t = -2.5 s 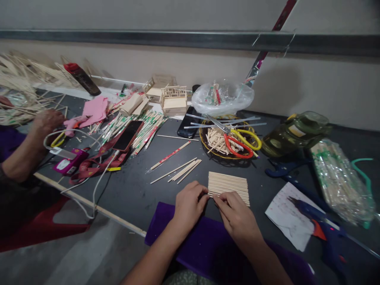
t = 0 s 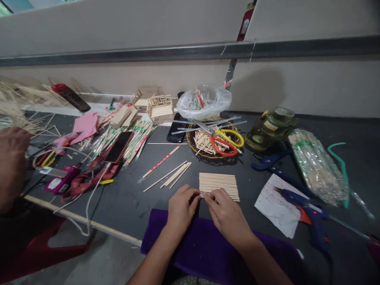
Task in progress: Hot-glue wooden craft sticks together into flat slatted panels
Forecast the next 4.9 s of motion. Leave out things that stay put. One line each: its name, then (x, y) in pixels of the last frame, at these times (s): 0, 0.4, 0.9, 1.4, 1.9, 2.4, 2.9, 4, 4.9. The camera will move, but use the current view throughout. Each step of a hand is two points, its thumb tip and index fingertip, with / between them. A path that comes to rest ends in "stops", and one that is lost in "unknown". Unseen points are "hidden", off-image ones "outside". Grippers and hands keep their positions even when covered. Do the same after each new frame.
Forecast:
right hand: (210, 203)/(202, 195) (211, 204)/(202, 196) (209, 197)/(203, 195) (208, 194)/(203, 196) (208, 193)/(203, 196) (207, 193)/(202, 196) (206, 193)/(203, 196) (215, 206)/(206, 198) (215, 206)/(205, 197)

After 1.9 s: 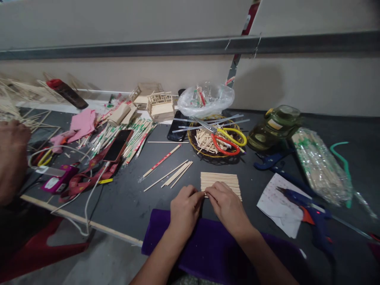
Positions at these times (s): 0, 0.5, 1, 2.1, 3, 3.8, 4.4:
left hand: (202, 197)/(205, 195) (201, 197)/(206, 195) (201, 197)/(204, 195) (202, 198)/(205, 196) (200, 198)/(205, 195) (201, 198)/(205, 195) (211, 226)/(216, 210)
right hand: (210, 193)/(205, 196) (209, 193)/(204, 196) (208, 193)/(204, 196) (217, 207)/(208, 198) (217, 206)/(207, 197) (216, 204)/(207, 192) (214, 204)/(207, 194)

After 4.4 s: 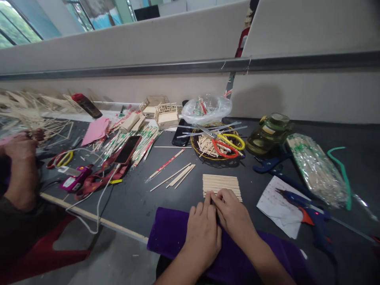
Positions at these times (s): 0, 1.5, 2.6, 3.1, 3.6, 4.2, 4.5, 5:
left hand: (213, 224)/(217, 209) (220, 219)/(216, 198) (221, 220)/(218, 203) (220, 221)/(218, 206) (221, 219)/(215, 198) stops
right hand: (215, 203)/(209, 194) (217, 195)/(212, 196) (209, 193)/(205, 198) (208, 194)/(205, 198) (214, 194)/(208, 196) (215, 196)/(208, 197) (218, 200)/(209, 196) (218, 202)/(209, 197)

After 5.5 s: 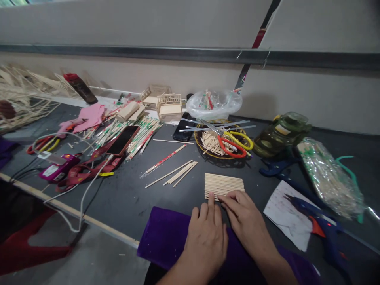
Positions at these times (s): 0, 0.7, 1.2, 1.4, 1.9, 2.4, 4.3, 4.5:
right hand: (226, 204)/(216, 198) (222, 199)/(217, 202) (222, 199)/(216, 202) (222, 199)/(216, 203) (221, 198)/(213, 200) (221, 198)/(213, 200) (338, 245)/(341, 251) unknown

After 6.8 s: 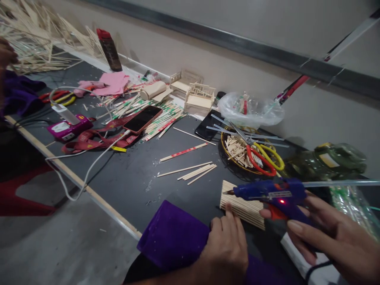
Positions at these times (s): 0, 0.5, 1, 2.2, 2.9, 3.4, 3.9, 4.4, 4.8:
blue hot glue gun: (274, 194) (274, 201) (274, 208) (304, 226) (316, 243) (316, 243) (313, 243) (314, 243) (319, 244)
left hand: (242, 237)/(238, 213) (242, 238)/(238, 212) (242, 240)/(239, 211) (243, 241)/(239, 213) (241, 238)/(238, 213) (236, 232)/(237, 213) (238, 232)/(240, 216) (224, 195)/(229, 195) (240, 208)/(243, 200)

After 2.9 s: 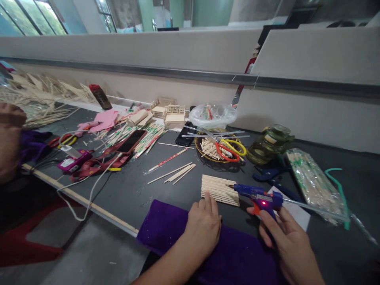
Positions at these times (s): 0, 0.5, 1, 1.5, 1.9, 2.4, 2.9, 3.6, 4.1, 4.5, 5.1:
slatted wooden stick panel: (220, 190) (220, 190) (220, 190) (220, 190) (220, 190) (220, 190) (220, 190) (219, 189) (220, 187) (223, 186) (213, 194)
blue hot glue gun: (264, 201) (265, 201) (265, 202) (267, 203) (270, 203) (287, 208) (299, 216) (300, 220) stops
left hand: (218, 215)/(214, 197) (214, 211)/(214, 198) (214, 211)/(215, 199) (195, 183)/(200, 182) (210, 190)/(211, 184) (219, 194)/(219, 185) (201, 177)/(205, 176) (196, 182)/(202, 173) (198, 181)/(203, 171) (202, 174)/(204, 163) (202, 179)/(204, 172)
right hand: (260, 209)/(259, 198) (262, 210)/(259, 201) (262, 211)/(259, 200) (263, 212)/(260, 203) (264, 213)/(263, 201) (282, 219)/(279, 213) (297, 223)/(301, 237) (246, 194)/(239, 183) (242, 189)/(241, 179) (245, 187)/(242, 183) (217, 215)/(210, 214)

